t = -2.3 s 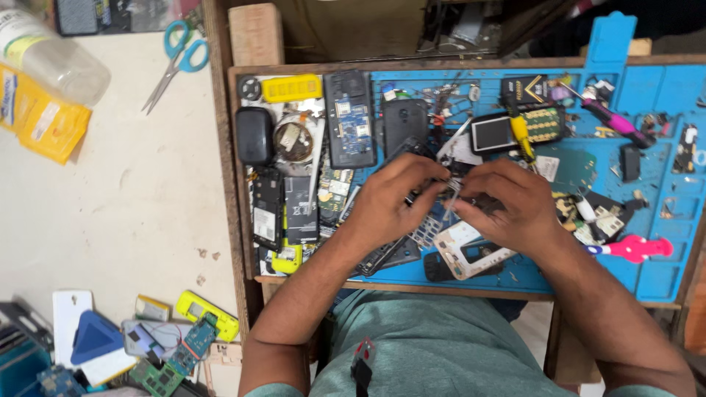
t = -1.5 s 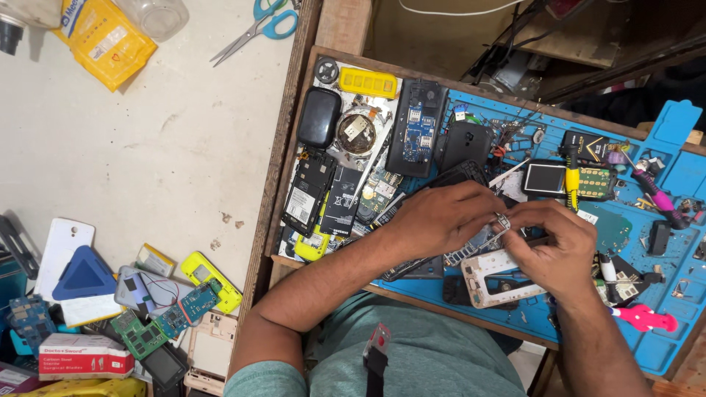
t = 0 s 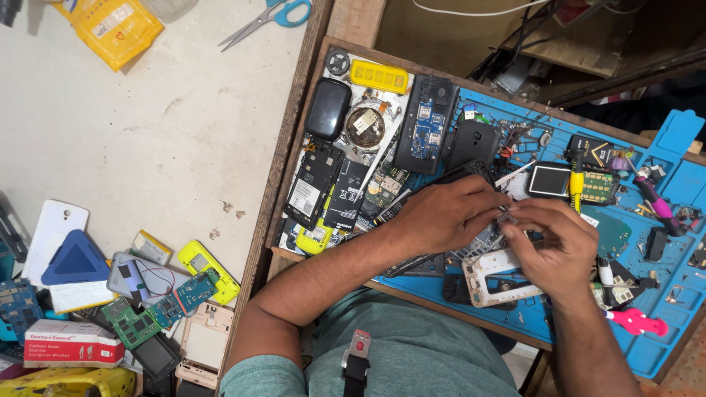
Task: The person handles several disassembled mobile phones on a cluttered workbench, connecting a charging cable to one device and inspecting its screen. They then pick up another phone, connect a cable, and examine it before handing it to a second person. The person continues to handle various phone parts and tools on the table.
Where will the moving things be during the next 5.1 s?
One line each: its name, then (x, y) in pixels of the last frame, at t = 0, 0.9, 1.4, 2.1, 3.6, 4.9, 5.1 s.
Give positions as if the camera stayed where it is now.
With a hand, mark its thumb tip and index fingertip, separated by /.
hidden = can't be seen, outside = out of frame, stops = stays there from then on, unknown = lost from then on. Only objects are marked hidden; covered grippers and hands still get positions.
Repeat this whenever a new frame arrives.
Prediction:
gold phone housing frame: (502, 278) (502, 278) (502, 278) (491, 282) (484, 284) (492, 278) (495, 267)
black phone housing frame: (450, 181) (450, 181) (450, 181) hidden (452, 214) (457, 201) (459, 203)
left hand: (497, 219)/(508, 202) (496, 215)/(506, 192) (493, 220)/(506, 191) (473, 227)/(488, 184) (447, 254)/(473, 210) (465, 239)/(477, 191) (463, 244)/(483, 191)
right hand: (506, 224)/(515, 211) (504, 216)/(508, 201) (511, 214)/(518, 199) (467, 253)/(488, 192) (454, 270)/(489, 184) (462, 267)/(495, 179) (478, 276)/(504, 188)

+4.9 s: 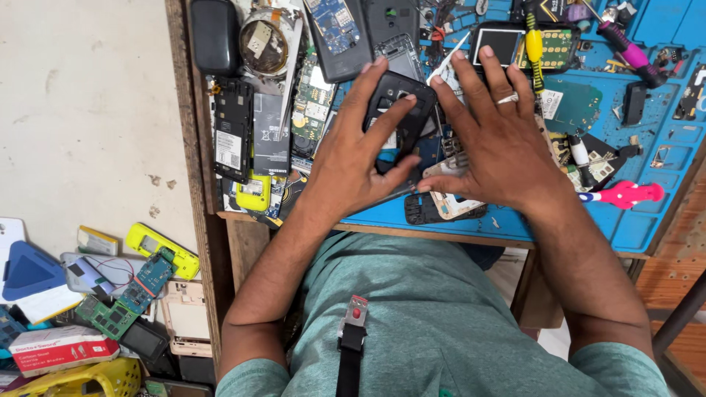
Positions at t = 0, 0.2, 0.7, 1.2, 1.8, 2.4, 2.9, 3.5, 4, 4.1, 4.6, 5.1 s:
gold phone housing frame: (452, 196) (454, 184) (469, 183) (456, 187) (470, 185) (549, 181) (525, 126) (494, 123) (535, 117) (515, 120) (447, 159) (436, 161)
black phone housing frame: (397, 119) (399, 121) (368, 123) (405, 133) (389, 128) (359, 138) (448, 137) (419, 136) (416, 144) (420, 150) (387, 172) (381, 182)
dark phone with exposed blue circuit board: (336, 31) (336, 31) (327, 8) (339, 18) stops
left hand: (415, 161)/(413, 101) (413, 167)/(419, 99) (384, 168)/(366, 76) (411, 166)/(426, 97) (399, 167)/(403, 82) (354, 153)/(351, 42) (456, 160)/(450, 44) (419, 124)/(418, 25) (396, 119)/(426, 27) (402, 129)/(435, 35) (410, 123)/(417, 168) (405, 124)/(425, 172)
right hand: (416, 193)/(436, 82) (433, 198)/(447, 90) (456, 230)/(467, 137) (442, 223)/(460, 128) (479, 208)/(493, 133) (607, 233)/(551, 158) (562, 180)/(507, 116) (502, 159)/(513, 136) (618, 121)/(597, 97) (592, 116)/(568, 97) (477, 121)/(477, 92) outside

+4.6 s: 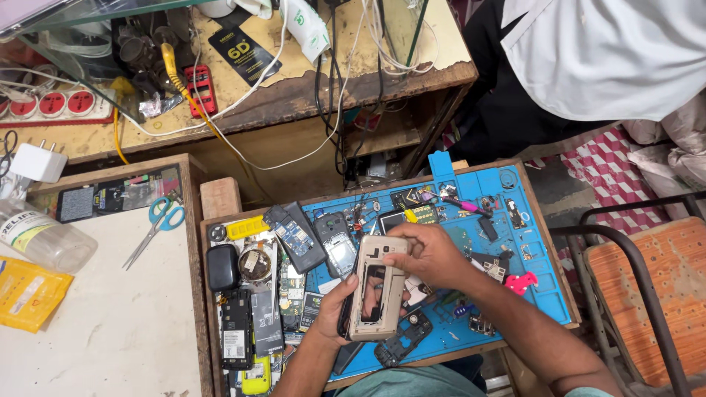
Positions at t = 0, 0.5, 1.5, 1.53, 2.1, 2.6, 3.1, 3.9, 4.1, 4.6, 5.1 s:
white charging cable: (399, 66) (399, 66) (494, 114) (495, 115) (495, 133) (470, 162) (494, 196) (458, 161) (422, 152) (415, 147) (431, 115)
left hand: (351, 274)/(370, 303) (346, 274)/(373, 302) (349, 272)/(383, 252) (349, 273)/(383, 251) (352, 272)/(386, 252) (351, 272)/(386, 251) (351, 270)/(388, 253) (348, 268)/(384, 250) (351, 267)/(384, 250) (352, 266)/(385, 246) (358, 273)/(386, 253)
right hand: (386, 260)/(384, 247) (407, 112)/(413, 98) (560, 176)/(570, 167) (571, 179)/(581, 170) (604, 229)/(614, 221) (623, 225)/(638, 231) (635, 114)/(636, 107) (525, 47)/(527, 42) (480, 45)/(481, 39) (470, 58)/(471, 57) (493, 27)/(488, 20)

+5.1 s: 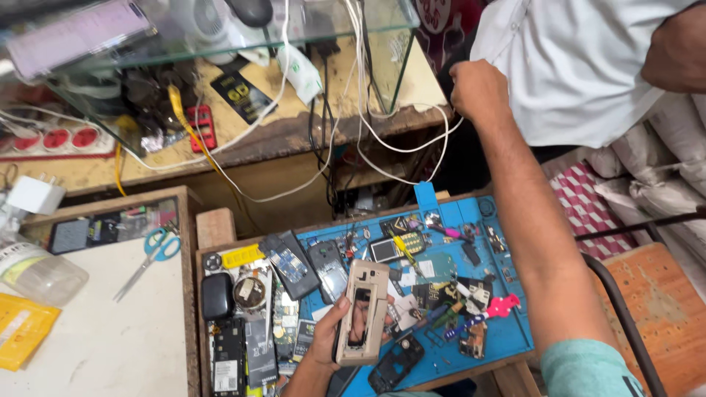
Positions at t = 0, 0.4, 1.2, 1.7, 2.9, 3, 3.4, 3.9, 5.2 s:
white charging cable: (408, 150) (406, 136) (403, 147) (402, 165) (395, 183) (396, 184) (396, 188) (398, 184) (376, 206)
right hand: (457, 79)/(452, 73) (482, 11)/(480, 4) (478, 81)/(490, 63) (457, 103)/(448, 117) (458, 113)/(460, 94) (455, 117)/(459, 91) (475, 118)/(460, 133) (458, 122)/(443, 112) (430, 128)/(431, 131)

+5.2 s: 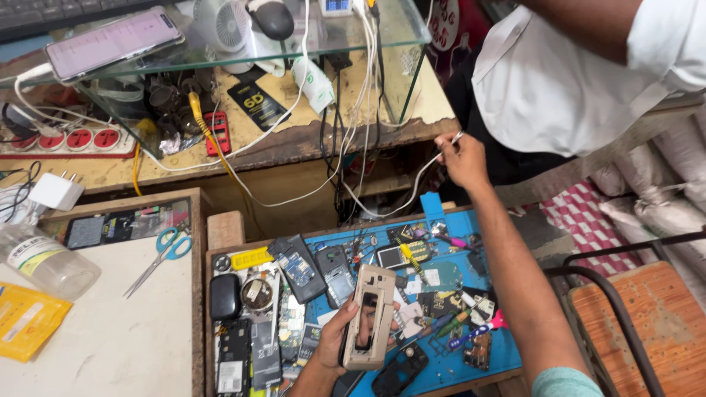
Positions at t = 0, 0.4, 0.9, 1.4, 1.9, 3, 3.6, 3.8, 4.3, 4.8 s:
gold phone housing frame: (368, 318) (374, 322) (372, 322) (375, 325) (374, 323) (374, 318) (373, 317) (371, 316) (368, 301) (349, 291)
white charging cable: (384, 216) (382, 201) (378, 213) (376, 215) (376, 217) (375, 212) (377, 214) (372, 218) (370, 216) (358, 203)
left hand: (353, 299)/(378, 282) (357, 303)/(388, 295) (357, 302)/(385, 297) (363, 307)/(384, 293) (361, 303)/(384, 296) (363, 301)/(384, 290) (359, 300)/(381, 285) (358, 298)/(380, 286) (359, 297)/(375, 282) (338, 283)/(362, 264)
right hand: (439, 141)/(439, 145) (443, 138)/(439, 133) (424, 156)/(423, 151) (424, 156)/(422, 150) (417, 160)/(416, 155) (412, 166)/(410, 161) (418, 166)/(412, 169) (418, 164)/(412, 166) (413, 155)/(413, 146) (415, 142)/(413, 143)

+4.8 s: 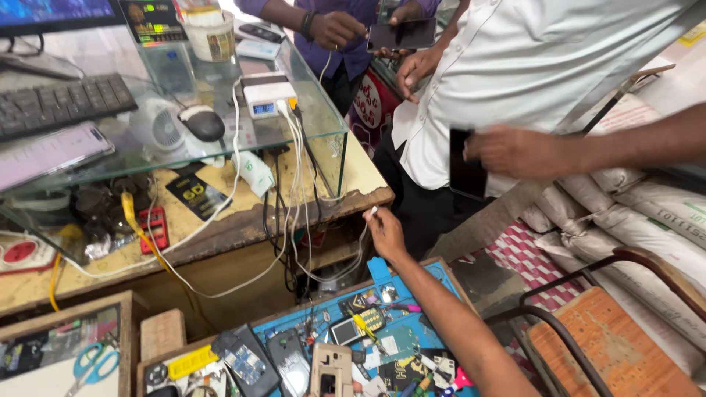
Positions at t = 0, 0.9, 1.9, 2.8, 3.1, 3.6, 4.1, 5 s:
gold phone housing frame: (332, 375) outside outside outside outside (380, 387) (372, 372) (354, 381)
white charging cable: (327, 280) (355, 272) (347, 274) (362, 271) (359, 272) (362, 278) (368, 266) (306, 249)
purple-backed smartphone: (468, 163) hidden hidden hidden hidden (394, 127) (414, 152) (251, 329)
left hand: (318, 369)/(342, 342) outside/(355, 391) outside/(349, 371) outside/(329, 356) outside/(334, 356) outside/(351, 362) outside/(351, 367) (233, 319)/(252, 282)
right hand: (368, 213)/(367, 213) (363, 235)/(365, 233) (376, 218)/(371, 216) (389, 161)/(385, 163) (388, 161)/(382, 168) (390, 151)/(399, 154) (422, 170)/(423, 166) (320, 285)/(298, 276)

